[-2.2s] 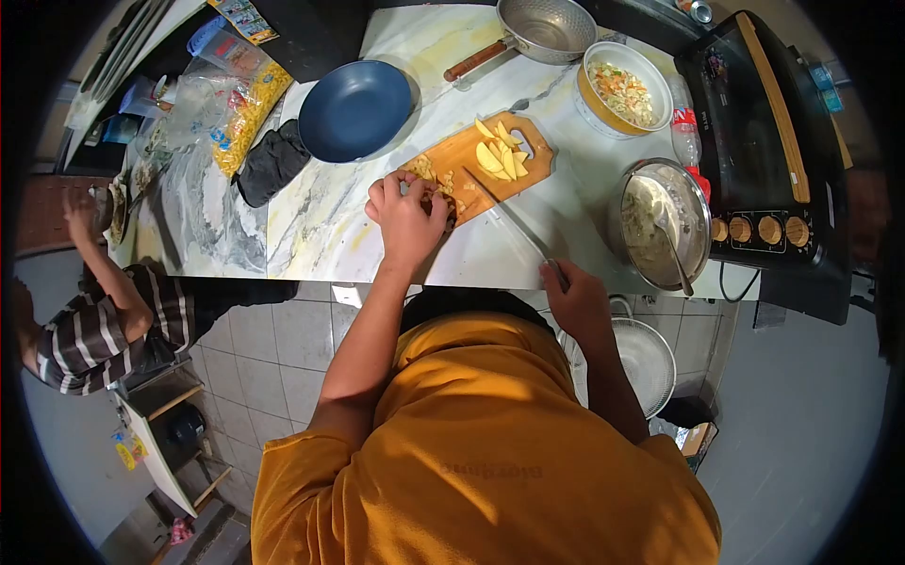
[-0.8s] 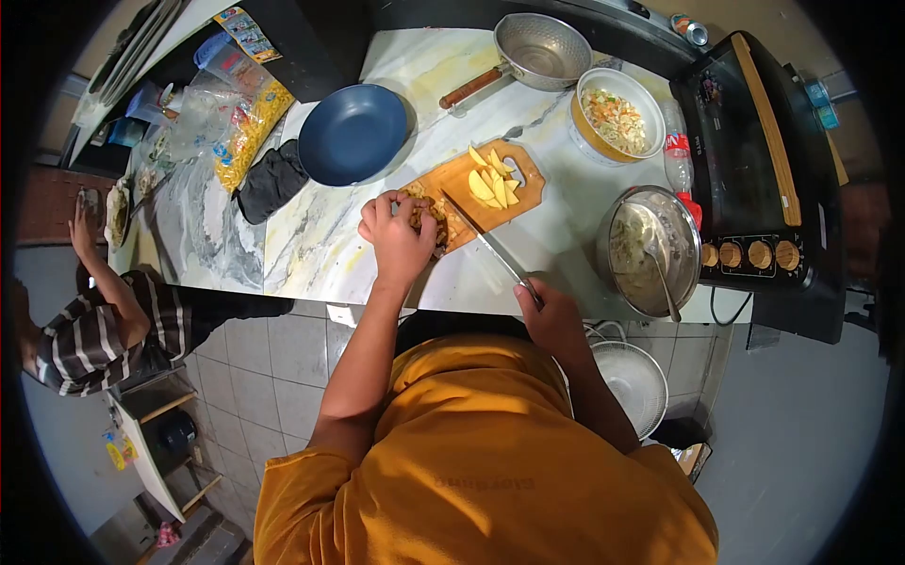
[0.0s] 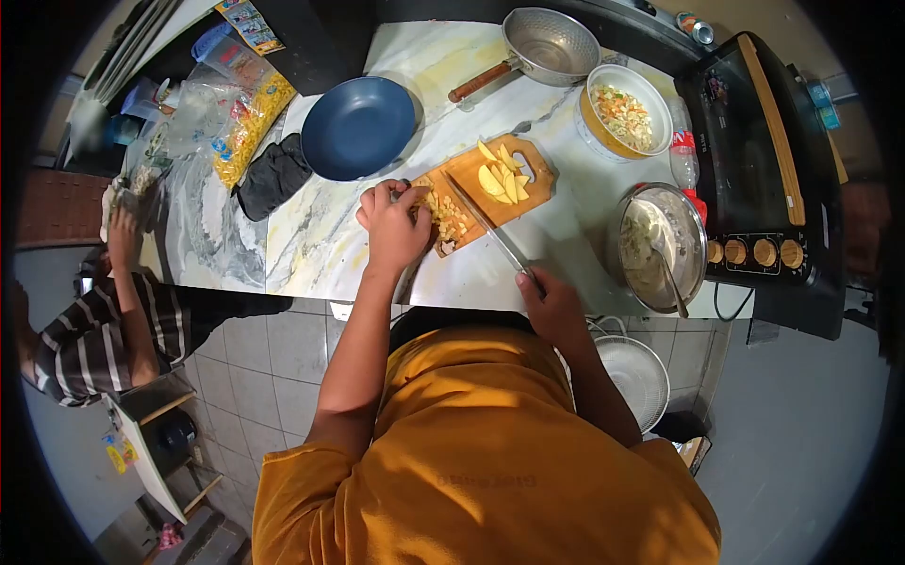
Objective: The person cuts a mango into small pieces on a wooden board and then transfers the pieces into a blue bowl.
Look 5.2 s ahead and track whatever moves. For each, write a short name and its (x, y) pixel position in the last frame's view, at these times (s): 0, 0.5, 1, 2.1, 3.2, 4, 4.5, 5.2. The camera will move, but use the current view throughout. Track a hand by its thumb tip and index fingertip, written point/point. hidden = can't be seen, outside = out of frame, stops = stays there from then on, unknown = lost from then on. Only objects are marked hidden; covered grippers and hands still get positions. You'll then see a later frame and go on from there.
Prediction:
long kitchen knife: (495, 232) (496, 227) (496, 228) (515, 228) (520, 220) (505, 231) stops
left hand: (422, 212)/(423, 193) (426, 210)/(424, 189) (433, 204)/(419, 191) (437, 176)/(430, 173) (477, 211)/(468, 208) (470, 224)/(464, 215) stops
right hand: (521, 278)/(527, 291) (525, 270)/(530, 276) (527, 273)/(533, 272) (541, 270)/(547, 276) (541, 269)/(540, 273) (532, 280)/(532, 277) (526, 280)/(531, 275) (522, 279)/(526, 274)

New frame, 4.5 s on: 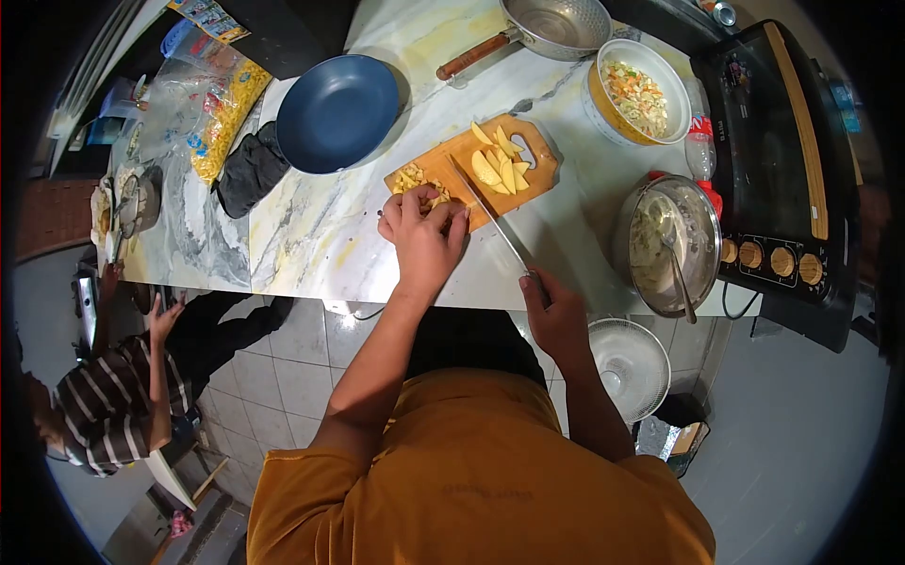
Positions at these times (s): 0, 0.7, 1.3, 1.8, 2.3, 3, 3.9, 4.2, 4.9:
long kitchen knife: (498, 227) (495, 224) (504, 234) (499, 234) (506, 243) (500, 239) (501, 243) (498, 243) (509, 246)
right hand: (524, 281)/(530, 272) (519, 279)/(524, 271) (527, 295)/(530, 287) (523, 292)/(528, 282) (529, 300)/(535, 291) (523, 298)/(531, 283) (524, 303)/(534, 288) (521, 303)/(530, 288) (534, 306)/(539, 294)

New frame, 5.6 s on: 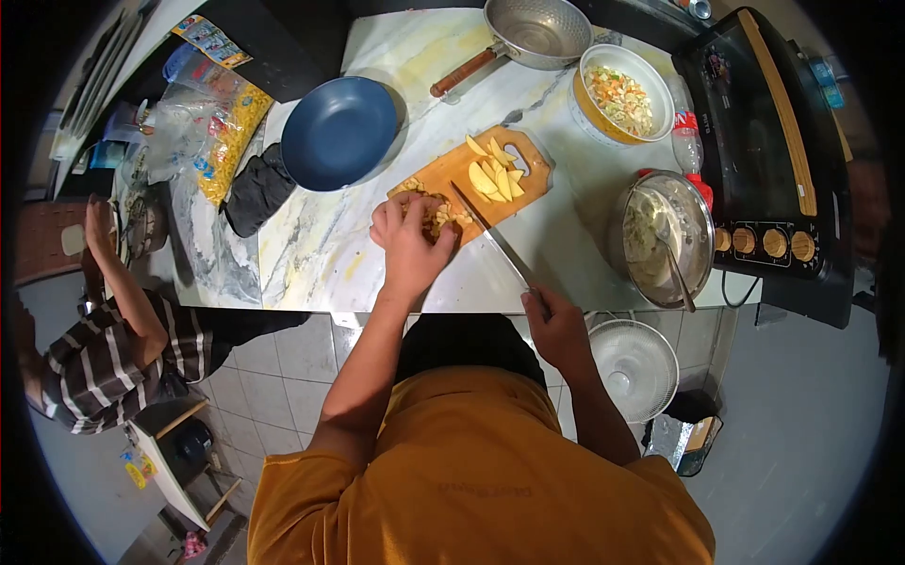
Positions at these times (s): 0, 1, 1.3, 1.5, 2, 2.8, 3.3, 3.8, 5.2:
long kitchen knife: (501, 246) (482, 238) (485, 232) (486, 226) (487, 226) (482, 238) (499, 228) (508, 230) (506, 243)
left hand: (447, 229)/(441, 208) (413, 210)/(408, 209) (412, 204)/(406, 202) (418, 211)/(409, 201) (430, 213)/(424, 205) (425, 215)/(422, 208) (420, 208)/(415, 200) (466, 216)/(458, 209) (457, 218)/(455, 210)
right hand: (526, 295)/(530, 290) (513, 286)/(520, 297) (515, 279)/(520, 291) (516, 276)/(519, 288) (518, 273)/(521, 282) (514, 281)/(518, 288) (525, 274)/(528, 279) (536, 278)/(536, 280) (535, 291)/(538, 289)

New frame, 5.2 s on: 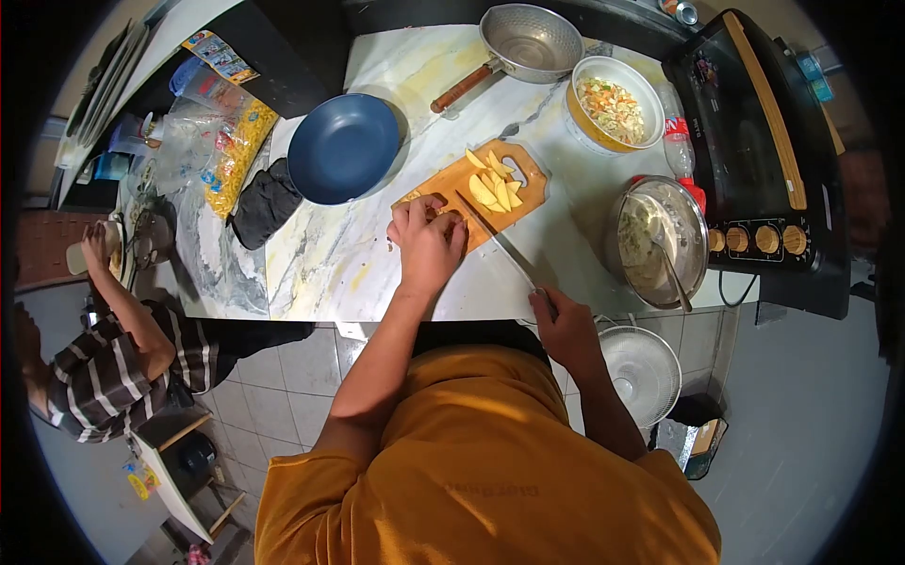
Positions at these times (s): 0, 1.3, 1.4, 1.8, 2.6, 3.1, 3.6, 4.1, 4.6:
left hand: (459, 229)/(457, 222) (455, 228)/(450, 223) (453, 228)/(449, 221) (395, 223)/(396, 208) (417, 212)/(405, 200) (418, 212)/(405, 210) (451, 216)/(439, 212) (471, 233)/(460, 221) (465, 231)/(462, 225)
right hand: (536, 297)/(538, 295) (538, 300)/(542, 296) (540, 297)/(543, 293) (526, 292)/(530, 290) (524, 289)/(529, 282) (524, 284)/(528, 278) (533, 279)/(538, 273) (533, 285)/(536, 279) (531, 286)/(533, 283)

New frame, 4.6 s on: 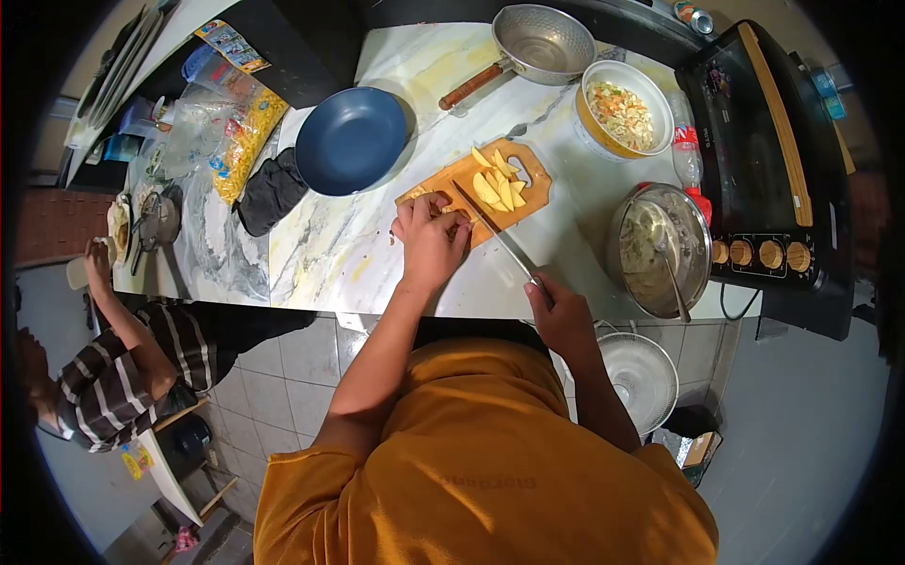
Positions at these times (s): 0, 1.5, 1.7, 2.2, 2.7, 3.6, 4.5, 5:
long kitchen knife: (503, 242) (503, 250) (510, 258) (493, 257) (491, 262) (488, 242) (478, 236) (479, 234)
left hand: (467, 229)/(464, 223) (461, 227)/(459, 222) (460, 226)/(458, 220) (422, 224)/(425, 214) (425, 228)/(434, 215) (404, 229)/(398, 208) (405, 228)/(403, 203) (412, 235)/(408, 198)
right hand: (530, 287)/(532, 284) (530, 296)/(537, 286) (536, 307)/(542, 297) (526, 302)/(534, 287) (511, 300)/(520, 281) (511, 291)/(517, 283) (499, 282)/(503, 287) (499, 281)/(500, 277)

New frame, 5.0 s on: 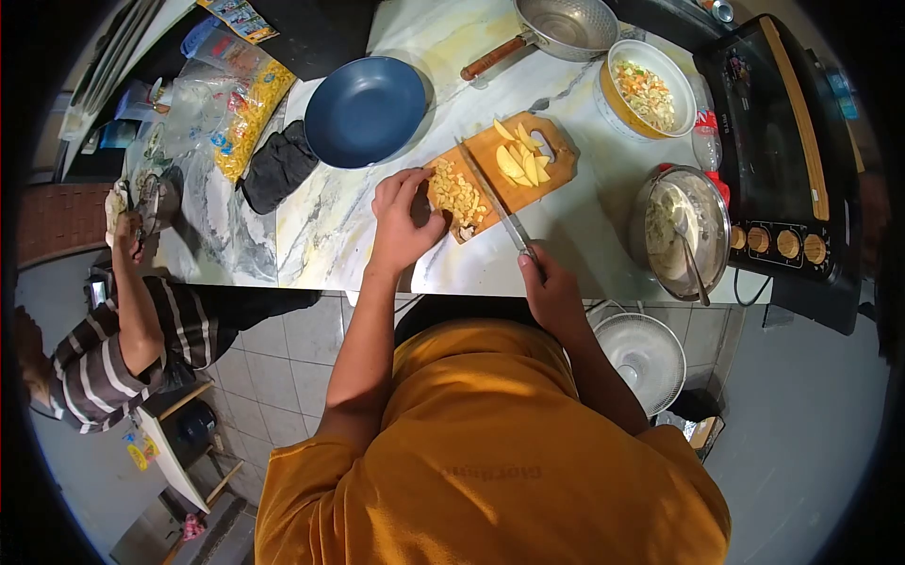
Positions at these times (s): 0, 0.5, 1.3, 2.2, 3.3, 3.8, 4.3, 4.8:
long kitchen knife: (502, 209) (499, 213) (499, 216) (508, 211) (507, 209) (518, 206) (552, 211) (523, 213)
left hand: (432, 209)/(429, 171) (425, 202)/(425, 174) (422, 216)/(417, 199) (439, 194)/(435, 173) (475, 223)/(468, 182) (476, 201)/(470, 171) (505, 171)/(494, 150) (466, 177)/(455, 171)
right hand: (524, 258)/(523, 254) (520, 266)/(519, 265) (521, 267)/(521, 262) (528, 264)/(528, 261) (523, 263)/(522, 263) (531, 262)/(531, 259) (560, 265)/(560, 259) (544, 265)/(543, 275)

